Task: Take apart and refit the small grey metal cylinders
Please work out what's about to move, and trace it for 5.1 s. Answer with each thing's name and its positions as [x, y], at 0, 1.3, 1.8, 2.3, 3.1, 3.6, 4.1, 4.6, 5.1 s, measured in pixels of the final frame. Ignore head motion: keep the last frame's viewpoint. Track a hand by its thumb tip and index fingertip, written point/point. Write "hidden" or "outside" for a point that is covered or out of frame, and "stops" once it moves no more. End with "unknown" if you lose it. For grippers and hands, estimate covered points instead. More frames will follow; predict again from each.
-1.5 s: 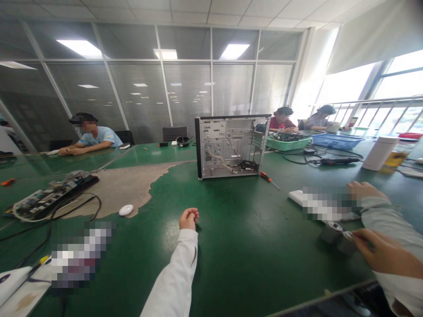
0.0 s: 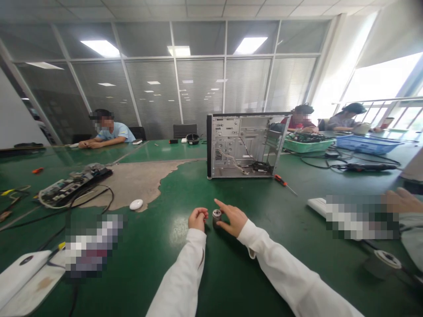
small grey metal cylinder: [217, 217] [219, 217] [221, 215] [222, 212] [228, 212] [230, 212] [228, 210] [228, 208] [225, 210]
left hand: [204, 216]/[206, 211] [208, 219]/[212, 216] [211, 218]/[215, 215] [212, 213]/[215, 213] stops
right hand: [221, 225]/[217, 204] [222, 226]/[217, 213] [223, 218]/[227, 206] [226, 213]/[228, 204] [232, 208]/[225, 209] [233, 210]/[227, 211] [234, 210]/[229, 211] [235, 209]/[232, 210] [231, 212]/[237, 207]

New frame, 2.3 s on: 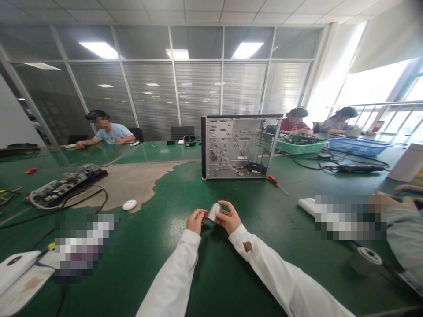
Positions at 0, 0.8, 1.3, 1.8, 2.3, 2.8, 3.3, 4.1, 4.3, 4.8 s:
left hand: [204, 213]/[208, 213] [203, 213]/[205, 211] [204, 214]/[205, 211] [204, 214]/[205, 211] [204, 214]/[205, 212] [205, 211]/[207, 212] [209, 210]/[209, 215] [214, 218]/[214, 213] [214, 219]/[215, 214] [207, 214]/[207, 206]
right hand: [217, 213]/[220, 204] [224, 208]/[217, 209] [225, 210]/[219, 211] [225, 210]/[220, 211] [226, 209]/[224, 210] [221, 212]/[228, 206] [216, 216]/[224, 206] [222, 211]/[224, 204] [222, 210]/[224, 204] [219, 219]/[218, 208]

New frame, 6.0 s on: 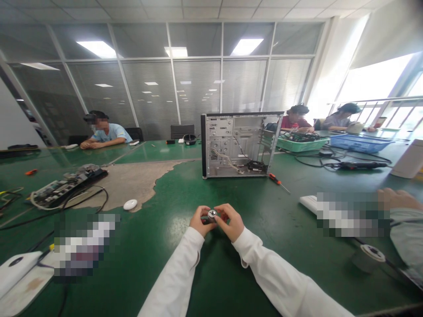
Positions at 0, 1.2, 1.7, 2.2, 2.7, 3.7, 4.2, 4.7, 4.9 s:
left hand: [215, 225]/[210, 211] [212, 223]/[210, 210] [194, 215]/[192, 208] stops
right hand: [218, 218]/[214, 211] [231, 217]/[227, 211] [239, 205]/[237, 202] [237, 206]/[234, 203] [236, 206]/[233, 205] [236, 208]/[232, 206] [236, 209]/[232, 207] [232, 209]/[229, 205] [218, 217]/[216, 203]

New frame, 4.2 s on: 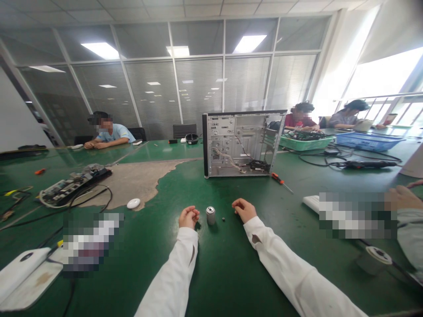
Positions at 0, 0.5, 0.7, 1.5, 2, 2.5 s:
right hand: [237, 208]/[233, 206] [233, 208]/[231, 205] [219, 216]/[217, 202] unknown

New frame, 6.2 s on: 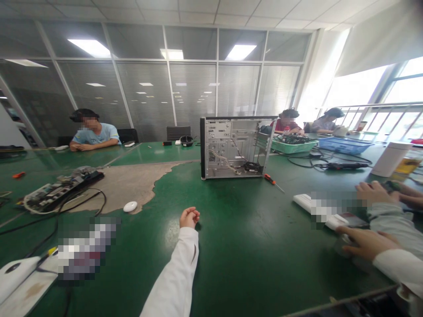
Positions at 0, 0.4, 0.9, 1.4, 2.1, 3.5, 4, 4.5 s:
small grey metal cylinder: [346, 240] [309, 231] [219, 224] [218, 223] [218, 223] [223, 216] [226, 219] [228, 221]
left hand: [195, 214]/[194, 209] [195, 214]/[194, 209] [196, 215]/[195, 209] [197, 216]/[197, 210] [198, 215]/[198, 210] [219, 223]/[218, 207] [221, 225]/[226, 211] [224, 228]/[229, 215]
right hand: [344, 240]/[337, 233] [309, 230]/[303, 226] [221, 230]/[214, 217] [235, 201]/[230, 203] [225, 219]/[220, 210] [226, 209]/[224, 210] [224, 209]/[219, 215] [223, 210]/[221, 214]

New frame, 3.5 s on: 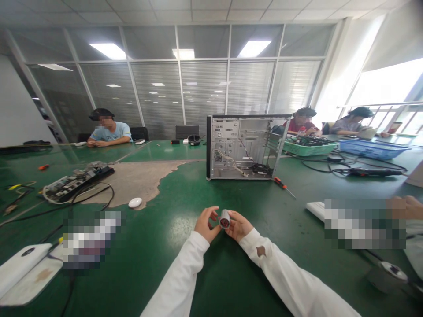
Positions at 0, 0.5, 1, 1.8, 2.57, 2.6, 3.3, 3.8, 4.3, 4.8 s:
small grey metal cylinder: [225, 219] [229, 223] [230, 225] [214, 212] [216, 216] [216, 216] [214, 221] [216, 222] [222, 222] [220, 222]
left hand: [221, 226]/[220, 210] [222, 229]/[228, 215] [225, 232]/[231, 219] [215, 216]/[210, 210] [219, 222]/[215, 217] [219, 223]/[215, 218] [221, 228]/[218, 219] [222, 230]/[219, 221] [222, 232]/[220, 220] [213, 228]/[219, 219]
right hand: [229, 212]/[227, 213] [227, 212]/[221, 218] [226, 214]/[223, 217] [234, 209]/[223, 215] [227, 221]/[225, 207] [227, 222]/[225, 208] [227, 230]/[216, 216] [226, 230]/[216, 217] [231, 230]/[225, 223] [226, 232]/[226, 228]

